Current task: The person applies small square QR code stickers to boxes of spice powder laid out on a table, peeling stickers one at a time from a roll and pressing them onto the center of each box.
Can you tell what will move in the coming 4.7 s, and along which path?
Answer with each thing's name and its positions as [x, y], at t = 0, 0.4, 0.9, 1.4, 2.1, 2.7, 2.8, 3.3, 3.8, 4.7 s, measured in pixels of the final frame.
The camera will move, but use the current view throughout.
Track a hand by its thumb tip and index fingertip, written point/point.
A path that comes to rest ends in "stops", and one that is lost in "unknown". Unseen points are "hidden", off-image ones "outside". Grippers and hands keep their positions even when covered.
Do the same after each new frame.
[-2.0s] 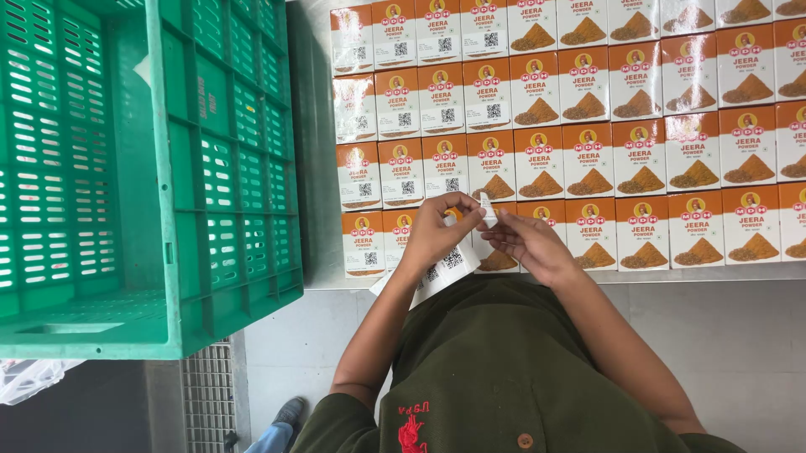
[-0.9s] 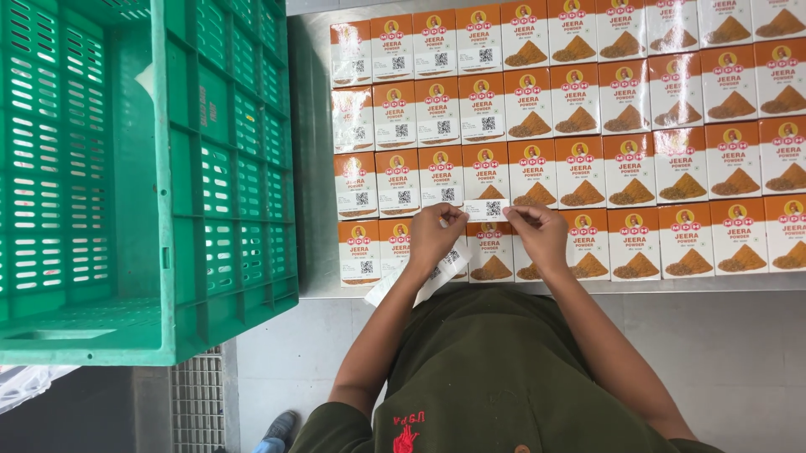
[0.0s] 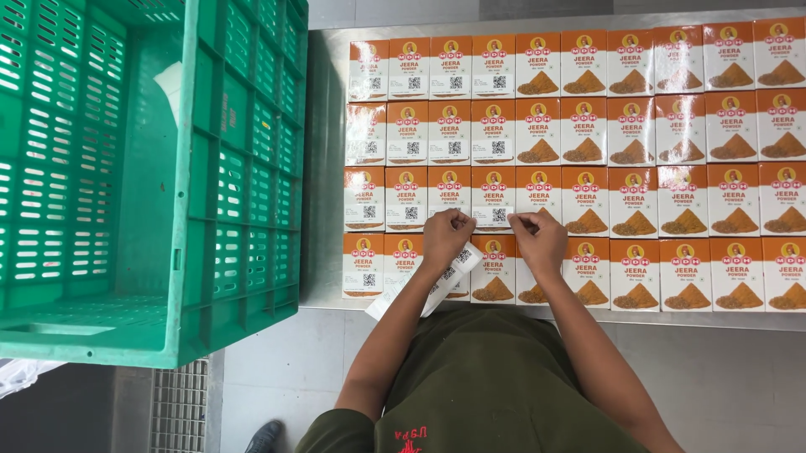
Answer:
white strip of QR code stickers: [450, 274] [450, 275] [451, 275] [455, 274] [453, 271] [456, 281] [456, 284] [469, 289] [482, 318] [446, 312]
white QR code sticker: [491, 216] [491, 217] [491, 218] [489, 217] [489, 216] [491, 241] stops
white QR code sticker: hidden hidden hidden hidden hidden hidden hidden [489, 251] [489, 283] [492, 314]
left hand: [473, 221]/[468, 226] [474, 222]/[468, 227] [474, 223]/[468, 228] [474, 223]/[467, 229] [473, 221]/[467, 227] [476, 209]/[469, 220] [476, 206]/[470, 219] [469, 261]/[459, 253] [480, 290]/[471, 279] [486, 317]/[488, 310]
right hand: [511, 217]/[516, 218] [510, 218]/[514, 218] [509, 218]/[513, 218] [505, 218]/[511, 221] [487, 237]/[498, 206] [485, 266]/[476, 272] [480, 269]/[473, 280] [509, 266]/[498, 269] [496, 296]/[498, 277] [500, 319]/[496, 311]

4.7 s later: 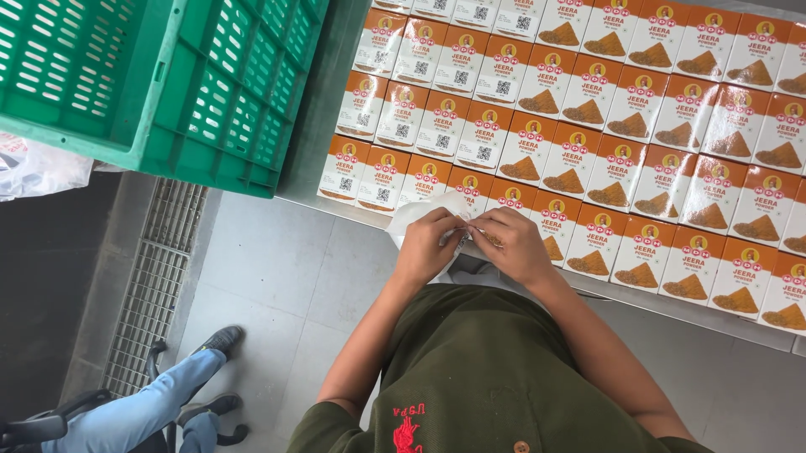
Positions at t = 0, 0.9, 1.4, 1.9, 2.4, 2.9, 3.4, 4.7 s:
white strip of QR code stickers: [422, 216] [420, 233] [461, 248] [374, 235] [411, 255] [431, 245] [424, 245] [432, 244]
white QR code sticker: [466, 228] [480, 239] [495, 215] [544, 183] [492, 192] [468, 206] [473, 201] [473, 202]
left hand: [460, 231]/[463, 224] [473, 244]/[475, 236] [457, 244]/[451, 235] [346, 211]/[354, 212] [443, 207]/[439, 205] [466, 197]/[461, 198] [463, 196]/[458, 197] [454, 201]/[447, 204]
right hand: [473, 233]/[471, 224] [485, 242]/[485, 235] [515, 216]/[515, 211] [572, 183]/[570, 179] [506, 189]/[511, 184] [470, 208]/[474, 205] [494, 202]/[485, 201] [490, 210]/[491, 212]

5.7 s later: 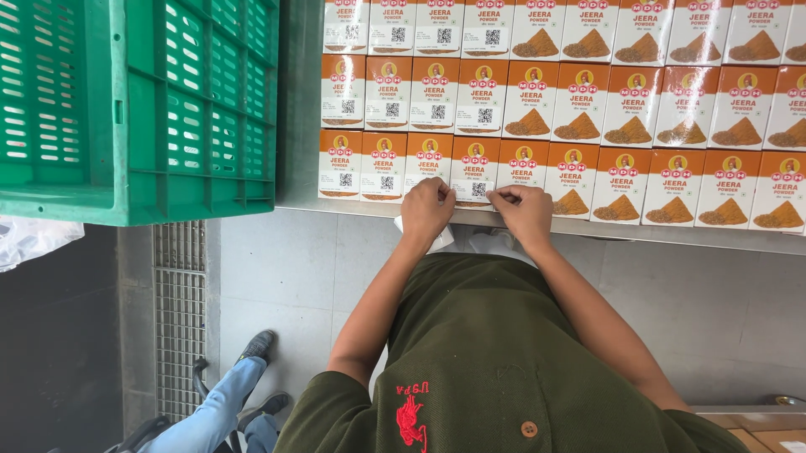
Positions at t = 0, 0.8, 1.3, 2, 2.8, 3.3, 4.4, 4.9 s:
white strip of QR code stickers: [442, 238] [446, 236] [445, 231] [447, 231] [448, 242] [489, 244] [480, 195] [470, 153]
left hand: [453, 193]/[445, 198] [453, 191]/[445, 197] [453, 190]/[438, 193] [453, 194]/[454, 182] [452, 197]/[453, 186] [489, 190]/[486, 182] [471, 162]/[460, 149] [477, 178]/[481, 162]
right hand: [489, 194]/[494, 195] [488, 194]/[494, 194] [488, 194]/[498, 198] [458, 189]/[494, 199] [484, 215]/[513, 228] [502, 245]/[494, 246] [510, 166]/[528, 155] [491, 175]/[500, 161]

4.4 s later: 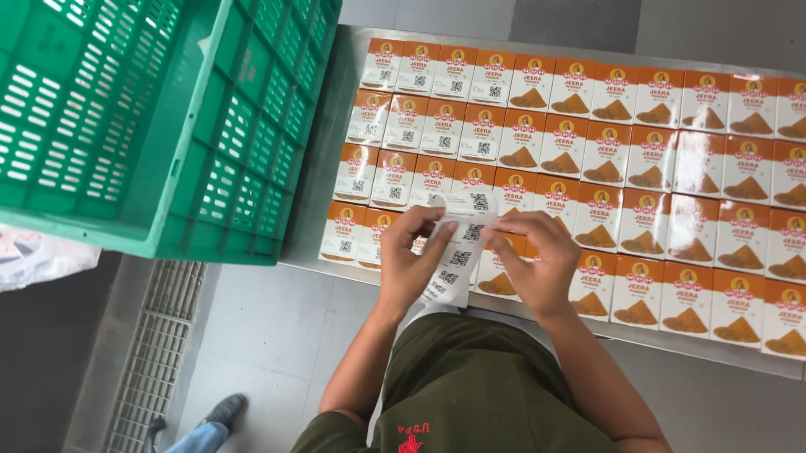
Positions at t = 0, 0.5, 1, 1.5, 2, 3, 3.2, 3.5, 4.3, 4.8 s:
white strip of QR code stickers: [458, 255] [451, 219] [449, 208] [450, 203] [467, 204] [449, 238] [450, 249] [457, 271] [458, 250] [450, 247]
white QR code sticker: [469, 204] [470, 214] [473, 212] [479, 213] [504, 211] [544, 205] [541, 202] [520, 208] [504, 195] [507, 203]
left hand: [454, 227]/[445, 216] [455, 240]/[459, 227] [459, 239]/[466, 228] [466, 234]/[469, 225] [474, 233]/[477, 223] [426, 217]/[432, 208] [444, 215]/[451, 206] [501, 229]/[500, 236] [495, 202]/[493, 205] [495, 206]/[489, 207]
right hand: [484, 234]/[500, 227] [467, 238]/[473, 227] [478, 240]/[479, 229] [492, 225]/[494, 217] [516, 206]/[521, 202] [571, 197]/[577, 194] [555, 205]/[562, 200] [530, 211]/[535, 210] [527, 211]/[535, 205] [531, 208]/[518, 206]

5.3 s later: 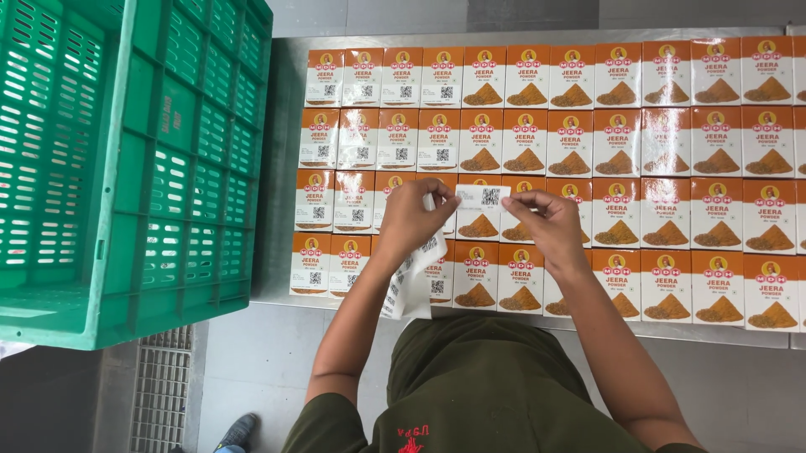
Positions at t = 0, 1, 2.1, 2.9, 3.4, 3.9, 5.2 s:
white strip of QR code stickers: [413, 274] [429, 223] [432, 214] [436, 212] [436, 211] [437, 213] [445, 228]
white QR code sticker: [482, 198] [477, 107] [470, 93] [471, 93] [470, 92] [470, 89] [477, 96]
left hand: [457, 201]/[449, 200] [459, 108]/[451, 113] [453, 96]/[445, 101] [451, 95]/[445, 97] [451, 94]/[444, 96] [456, 95]/[443, 100] [446, 98]/[447, 123]
right hand: [506, 205]/[506, 200] [493, 105]/[496, 110] [485, 90]/[490, 94] [486, 90]/[493, 94] [484, 90]/[493, 93] [455, 101]/[458, 83] [493, 162]/[494, 172]

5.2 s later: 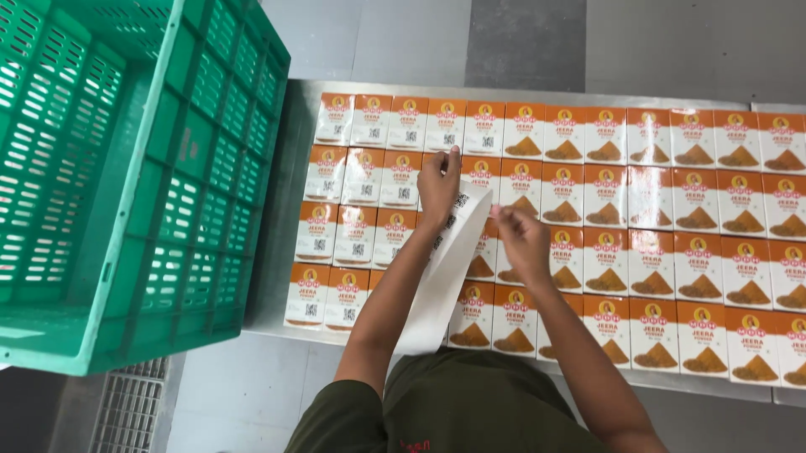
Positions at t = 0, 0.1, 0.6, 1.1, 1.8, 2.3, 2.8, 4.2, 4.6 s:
white strip of QR code stickers: [447, 271] [449, 281] [455, 297] [461, 300] [466, 315] [443, 270] [432, 266] [459, 276] [466, 290]
white QR code sticker: hidden hidden [477, 250] [487, 258] [484, 276] [482, 279] [479, 289] [503, 276] [517, 270]
left hand: [455, 148]/[454, 170] [462, 166]/[460, 185] [455, 233]/[447, 223] [460, 275]/[459, 266] [475, 298]/[473, 285] [473, 303]/[477, 294] [473, 304]/[477, 299] [470, 299]/[470, 289] [466, 295]/[466, 286]
right hand: [496, 211]/[497, 220] [485, 239]/[480, 242] [496, 272]/[486, 278] [496, 278]/[516, 275] [484, 299]/[485, 283] [489, 301]/[491, 292] [490, 304]/[490, 297] [519, 279]/[523, 274] [539, 270]/[543, 268]

